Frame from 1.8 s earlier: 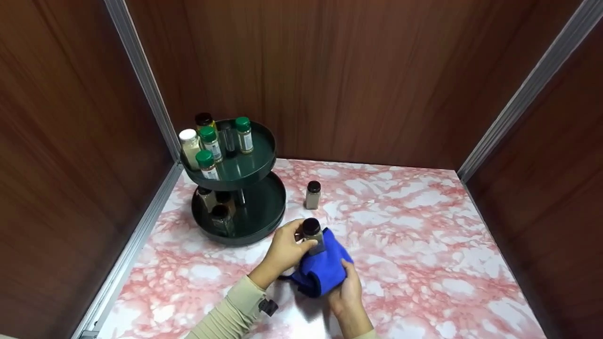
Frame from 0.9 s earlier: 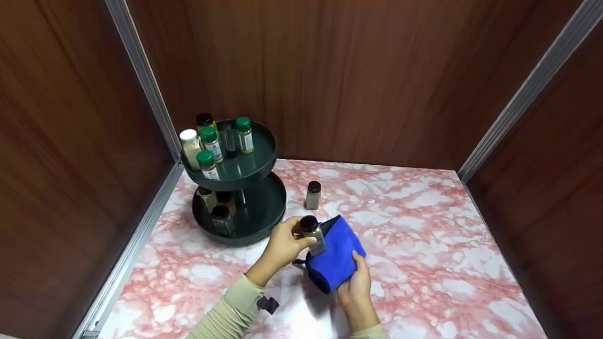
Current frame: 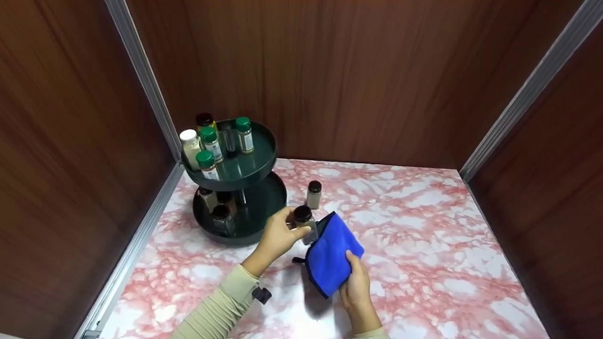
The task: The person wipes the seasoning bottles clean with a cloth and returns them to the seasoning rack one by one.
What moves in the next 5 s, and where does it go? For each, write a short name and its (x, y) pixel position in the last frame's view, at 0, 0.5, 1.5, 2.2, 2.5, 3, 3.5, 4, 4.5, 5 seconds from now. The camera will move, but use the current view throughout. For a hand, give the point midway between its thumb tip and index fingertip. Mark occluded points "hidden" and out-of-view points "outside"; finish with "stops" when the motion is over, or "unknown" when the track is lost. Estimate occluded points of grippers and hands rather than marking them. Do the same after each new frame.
blue cloth: (333, 254) (339, 255) (347, 255) (350, 255) (353, 255) stops
black-capped spice bottle: (306, 225) (286, 217) (262, 199) (255, 197) (255, 197) (253, 198) (254, 197) (255, 196) (253, 200) (253, 200)
left hand: (311, 218) (291, 208) (267, 195) (263, 193) (262, 194) (260, 193) (259, 191) (263, 190) (285, 186) (307, 188)
right hand: (348, 245) (355, 247) (363, 249) (367, 248) (369, 249) (369, 247) (369, 247) (371, 248) stops

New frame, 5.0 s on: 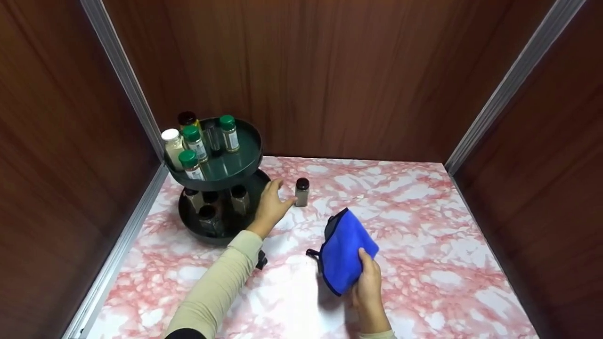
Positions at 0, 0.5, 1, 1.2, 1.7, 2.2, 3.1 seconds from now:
black-capped spice bottle: (301, 192) (301, 192) (302, 191) (301, 192) (299, 197) (300, 204) (308, 241)
left hand: (294, 186) (303, 185) (304, 186) (306, 189) (305, 192) (305, 203) (315, 240)

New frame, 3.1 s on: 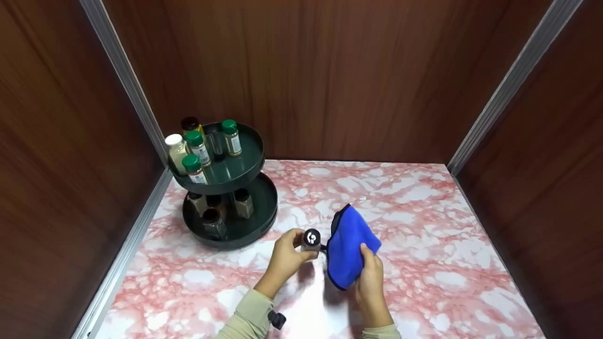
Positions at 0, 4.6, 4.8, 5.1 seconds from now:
blue cloth: (350, 246) (309, 251) (315, 254) (327, 256)
black-capped spice bottle: (311, 243) hidden hidden (307, 256)
right hand: (364, 238) (321, 258) (329, 257) (338, 254)

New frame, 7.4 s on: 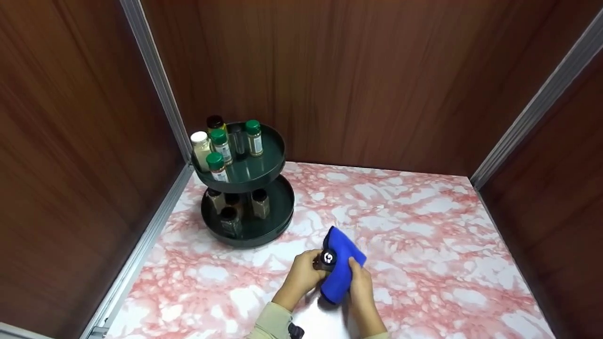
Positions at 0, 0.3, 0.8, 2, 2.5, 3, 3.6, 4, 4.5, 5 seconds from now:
blue cloth: (344, 263) (348, 258) (343, 261) (357, 264) (357, 262) (353, 259) (346, 261) (349, 254) (349, 267) (344, 259)
right hand: (353, 254) (359, 248) (351, 254) (371, 254) (371, 253) (367, 250) (354, 254) (361, 247) (359, 258) (355, 252)

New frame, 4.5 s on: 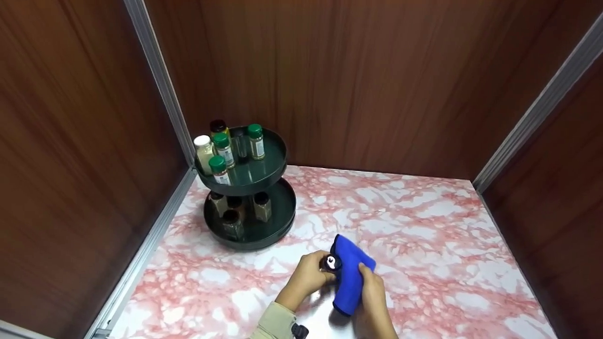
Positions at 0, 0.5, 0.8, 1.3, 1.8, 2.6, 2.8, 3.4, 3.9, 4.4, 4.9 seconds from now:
blue cloth: (351, 270) (345, 262) (352, 269) (345, 263) (354, 271) (358, 268) (360, 266) (358, 260) (345, 253) (352, 269) (346, 259)
right hand: (361, 261) (356, 255) (362, 258) (355, 255) (367, 262) (373, 260) (375, 259) (373, 251) (356, 247) (362, 261) (357, 252)

